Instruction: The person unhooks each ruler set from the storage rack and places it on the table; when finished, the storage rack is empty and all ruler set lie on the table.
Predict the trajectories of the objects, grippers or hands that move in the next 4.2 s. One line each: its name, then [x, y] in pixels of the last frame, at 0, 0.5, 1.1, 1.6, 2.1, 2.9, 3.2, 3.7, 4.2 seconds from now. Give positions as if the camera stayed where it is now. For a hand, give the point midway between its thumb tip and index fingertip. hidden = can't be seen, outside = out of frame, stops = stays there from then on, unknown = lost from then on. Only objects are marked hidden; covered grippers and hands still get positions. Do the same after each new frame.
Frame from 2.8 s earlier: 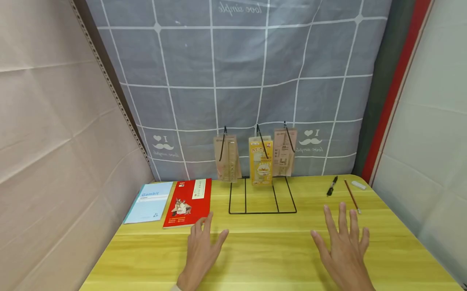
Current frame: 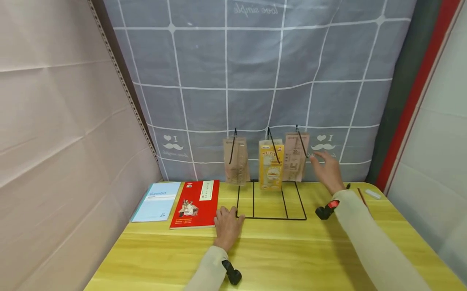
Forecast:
pink ruler set packet: [295, 158] [295, 158] [295, 157] [295, 159] [295, 161] [295, 167] [296, 170] [297, 175] [298, 182]
right hand: [314, 154] [312, 149] [309, 148] [309, 150] [309, 151] [311, 156] [311, 159] [313, 162] [314, 169]

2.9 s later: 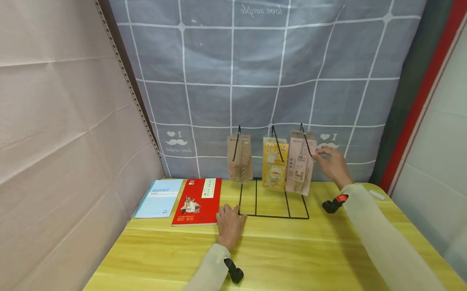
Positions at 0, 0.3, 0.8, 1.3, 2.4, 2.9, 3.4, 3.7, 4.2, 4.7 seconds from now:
pink ruler set packet: [300, 166] [300, 169] [302, 173] [303, 180] [307, 190] [313, 198] [334, 213] [358, 227] [385, 245] [391, 256]
right hand: [315, 154] [316, 157] [317, 161] [318, 167] [323, 178] [329, 183] [352, 199] [378, 210] [406, 221] [407, 235]

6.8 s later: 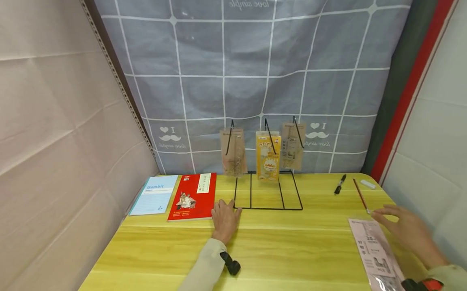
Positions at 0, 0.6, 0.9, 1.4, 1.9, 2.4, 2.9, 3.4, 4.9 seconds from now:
clear grey ruler set packet: [293, 146] [293, 146] [293, 146] [293, 146] [292, 147] [292, 148] [292, 150] [292, 153] [294, 163]
right hand: [378, 213] [326, 167] [315, 153] [305, 143] [303, 141] [303, 143] [303, 144] [305, 145] [308, 156]

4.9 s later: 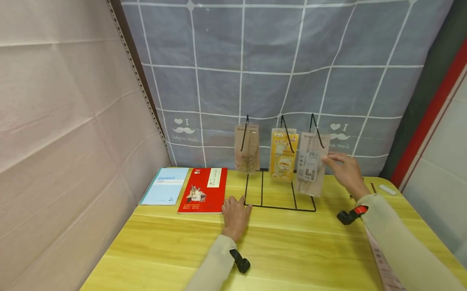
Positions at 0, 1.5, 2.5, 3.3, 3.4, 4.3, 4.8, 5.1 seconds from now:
clear grey ruler set packet: [312, 163] [318, 180] [329, 194] [354, 233] [355, 237] [352, 255] [352, 262] [352, 263]
right hand: [326, 157] [333, 172] [345, 185] [374, 221] [374, 225] [367, 239] [365, 245] [366, 248]

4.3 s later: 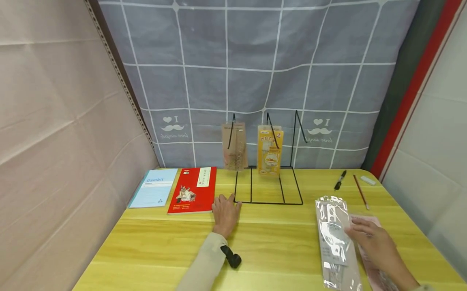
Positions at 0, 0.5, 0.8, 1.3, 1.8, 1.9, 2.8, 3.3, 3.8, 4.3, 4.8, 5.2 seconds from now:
clear grey ruler set packet: [336, 243] [337, 249] [337, 250] [337, 251] [332, 253] stops
yellow duck ruler set packet: [270, 152] [270, 152] [270, 152] [270, 152] [270, 152] [270, 152] [270, 152] [270, 151] [270, 153] [270, 156] [270, 162] [273, 168]
right hand: [349, 228] [348, 233] [349, 236] [350, 234] [329, 207] [319, 197] [286, 154] [280, 147] [278, 146] [278, 148] [280, 151] [282, 156]

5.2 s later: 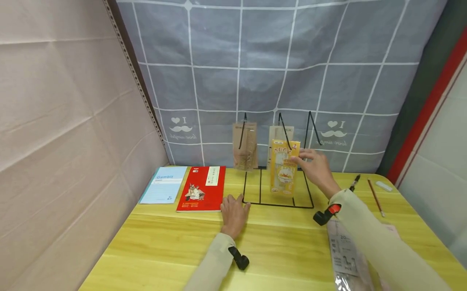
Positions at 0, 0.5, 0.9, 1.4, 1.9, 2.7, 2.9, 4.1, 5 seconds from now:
yellow duck ruler set packet: [284, 168] [284, 174] [285, 178] [287, 185] [292, 202] [306, 232] [309, 236] [311, 254] [313, 255]
right hand: [294, 157] [295, 162] [296, 168] [297, 175] [302, 192] [316, 217] [321, 219] [318, 234] [322, 236]

